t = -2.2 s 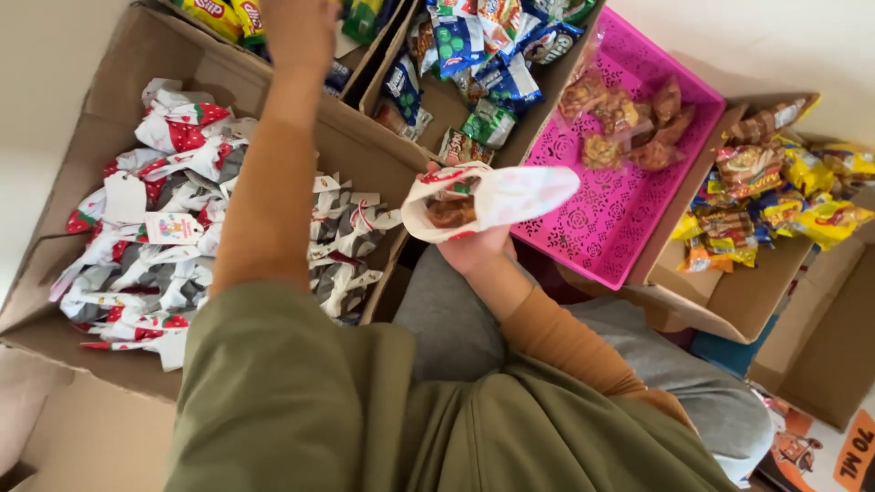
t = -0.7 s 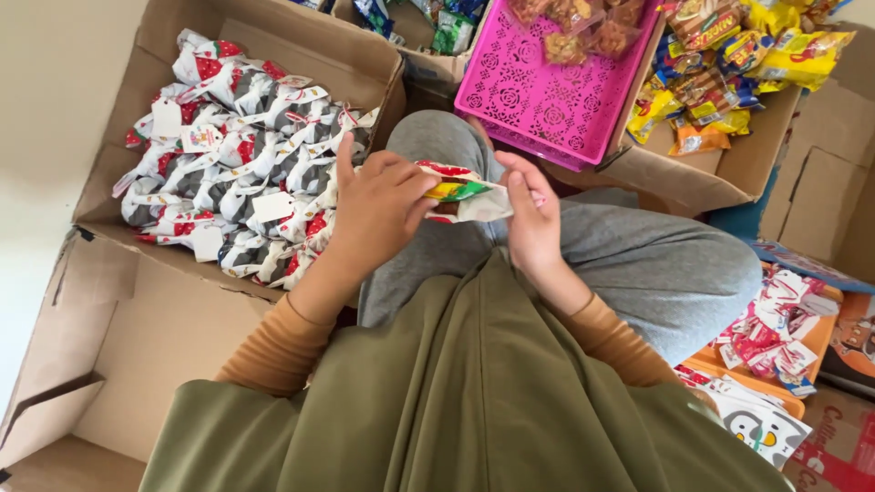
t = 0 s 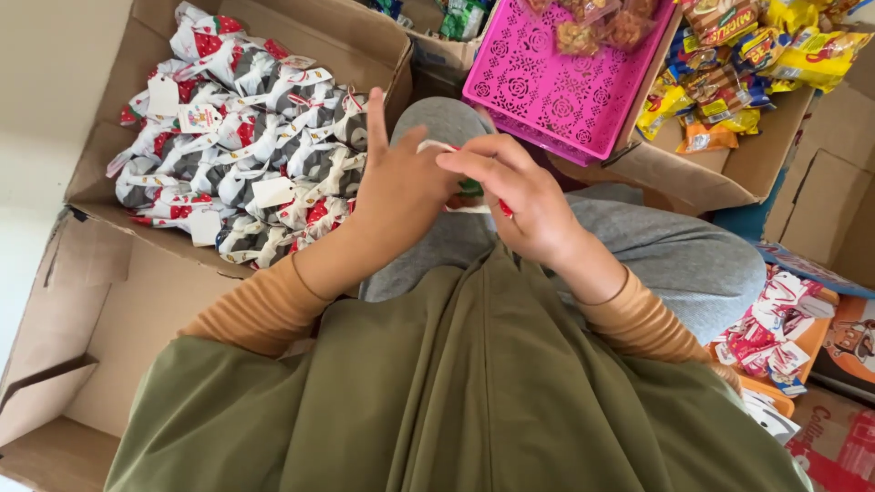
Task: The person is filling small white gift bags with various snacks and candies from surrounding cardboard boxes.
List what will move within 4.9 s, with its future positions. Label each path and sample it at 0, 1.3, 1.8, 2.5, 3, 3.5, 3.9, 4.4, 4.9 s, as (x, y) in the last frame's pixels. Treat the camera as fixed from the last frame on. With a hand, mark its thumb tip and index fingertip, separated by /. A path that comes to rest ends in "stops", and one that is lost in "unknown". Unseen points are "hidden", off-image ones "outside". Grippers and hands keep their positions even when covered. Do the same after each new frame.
white strawberry-print gift bag: (458, 184) (447, 198) (514, 160) (753, 300) (838, 347) (851, 349) (821, 326) (803, 323) (744, 297)
yellow and green snack packet: (466, 189) (447, 199) (511, 159) (734, 275) (834, 316) (835, 317) (826, 316) (801, 311) (750, 294)
red and white gift tag: hidden hidden hidden hidden hidden (860, 359) outside (859, 325) (816, 326)
left hand: (449, 176)/(450, 162) (411, 171)/(412, 160) (524, 212)/(504, 150) (852, 331)/(826, 314) (851, 357)/(873, 328) (872, 353)/outside (844, 357)/outside (846, 345)/outside (718, 254)/(703, 192)
right hand: (485, 173)/(442, 156) (439, 220)/(459, 139) (481, 193)/(517, 141) (672, 299)/(725, 281) (767, 334)/(784, 334) (856, 353)/outside (833, 369)/outside (850, 338)/outside (780, 337)/(836, 329)

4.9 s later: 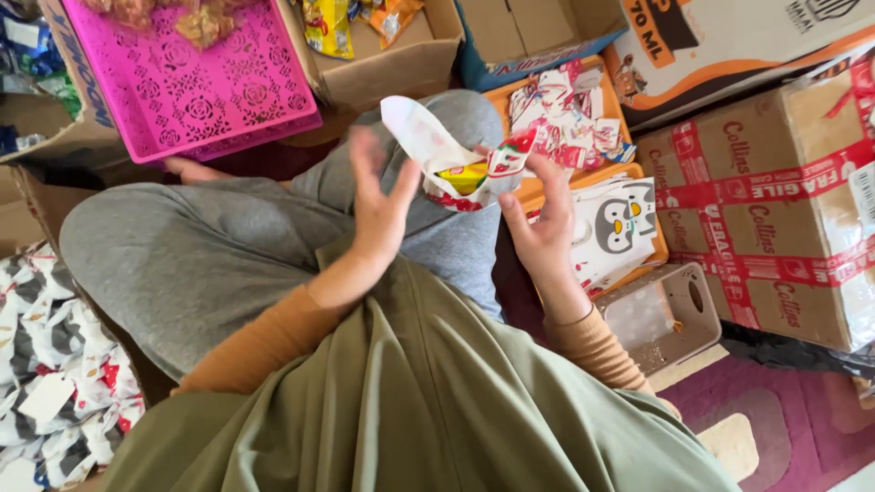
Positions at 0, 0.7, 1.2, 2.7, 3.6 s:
white strawberry-print gift bag: (461, 180) (466, 195) (464, 213) (459, 213) (442, 202)
yellow and green snack packet: (462, 175) (473, 191) (467, 194) hidden hidden
red and white gift tag: (511, 161) hidden hidden hidden (462, 165)
left hand: (420, 164)/(369, 127) (438, 202)/(448, 182) (438, 157)/(433, 141) (466, 171)/(466, 166) (412, 144)/(423, 152)
right hand: (500, 192)/(525, 151) (517, 176)/(510, 167) (506, 170)/(493, 167) (480, 202)/(481, 151) (495, 263)/(492, 264)

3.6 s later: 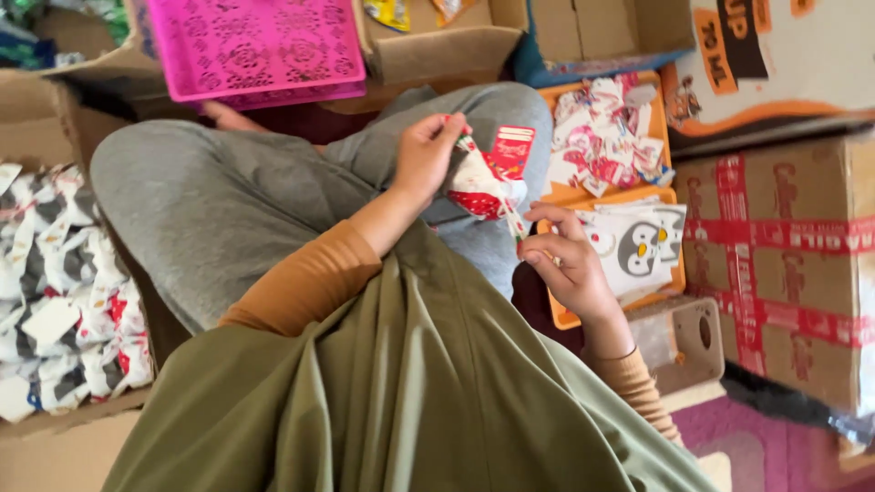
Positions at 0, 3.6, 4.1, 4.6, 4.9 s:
white strawberry-print gift bag: (481, 184) (127, 207) stops
red and white gift tag: (510, 150) (89, 201) (84, 211) stops
left hand: (461, 121)/(469, 130) (143, 241)/(66, 233) (181, 270)/(121, 276) (181, 270)/(121, 277) (172, 265)/(109, 281)

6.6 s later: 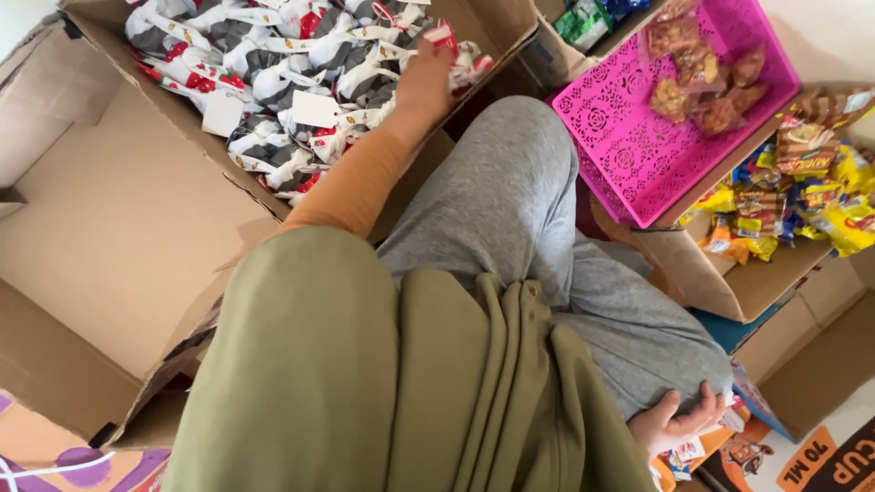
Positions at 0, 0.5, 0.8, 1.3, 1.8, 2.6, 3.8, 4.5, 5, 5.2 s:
white strawberry-print gift bag: (462, 66) (404, 114) (408, 123) (417, 122) (427, 117) hidden hidden (494, 206) stops
red and white gift tag: (442, 40) (391, 88) (397, 85) (401, 88) (407, 81) hidden hidden (499, 166) stops
white penguin-print gift bag: hidden hidden hidden hidden hidden outside outside outside (718, 449) (756, 410)
left hand: (446, 94)/(449, 57) (388, 126)/(381, 77) (401, 145)/(402, 86) (404, 123)/(407, 97) (421, 126)/(417, 124) (554, 151)/(528, 117) (608, 189)/(613, 182) outside (678, 397)/(688, 378) (680, 351)/(694, 340)
right hand: (672, 396)/(704, 384) (671, 396)/(702, 385) (669, 398)/(700, 388) (671, 397)/(702, 387) (675, 405)/(707, 395) (730, 429)/(694, 399) outside (715, 423)/(720, 424) (681, 381)/(693, 379) (699, 386)/(707, 385)

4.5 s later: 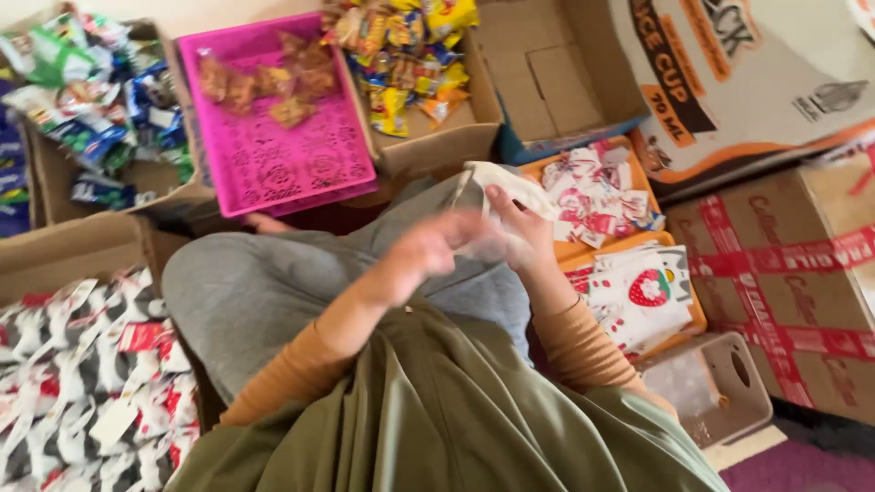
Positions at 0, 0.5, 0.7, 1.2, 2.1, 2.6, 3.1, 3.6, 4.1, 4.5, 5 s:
white penguin-print gift bag: (499, 205) (417, 238) (368, 213) (370, 232) (364, 250) (360, 233) (363, 232) (358, 255) (362, 261) (360, 263) (342, 232)
left hand: (462, 256)/(484, 233) (422, 230)/(408, 218) (377, 221)/(364, 211) (350, 224)/(337, 211) (352, 220)/(353, 214) (347, 210)/(352, 227) (372, 273)/(353, 238) (378, 263)/(345, 225) (333, 229)/(340, 256) (373, 247)/(348, 241) (332, 231)/(323, 237)
right hand: (489, 191)/(502, 182) (417, 220)/(422, 208) (426, 206)/(426, 201) (400, 203)/(396, 199) (393, 217)/(388, 210) (384, 217)/(376, 200) (398, 196)/(378, 170) (376, 232)/(381, 213) (392, 221)/(391, 202) (383, 241)/(388, 214) (373, 233)/(363, 232)

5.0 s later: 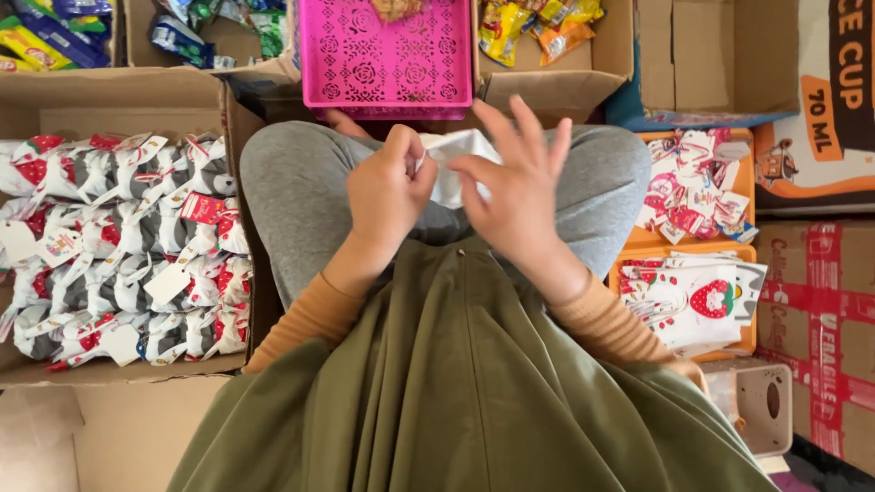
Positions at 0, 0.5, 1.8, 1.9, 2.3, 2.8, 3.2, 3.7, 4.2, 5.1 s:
white penguin-print gift bag: (454, 164) (445, 146) (315, 68) (311, 65) (303, 93) (305, 141) (310, 151) (297, 148) (260, 127) (286, 140)
clear packet of brown snacks: hidden hidden outside outside (314, 90) (313, 154) (327, 165) (301, 151) (257, 129) (275, 144)
left hand: (424, 156)/(415, 160) (416, 164)/(411, 156) (291, 60)/(286, 47) (288, 61)/(275, 54) (289, 87)/(277, 96) (291, 141)/(287, 148) (311, 150)/(307, 157) (267, 144)/(265, 154) (243, 143)/(228, 139) (247, 139)/(242, 145)
right hand: (466, 172)/(458, 168) (461, 177)/(463, 163) outside outside (322, 100)/(334, 78) (320, 155)/(319, 147) (332, 175)/(320, 155) (333, 134)/(311, 150) (298, 28)/(300, 22) (300, 90)/(292, 80)

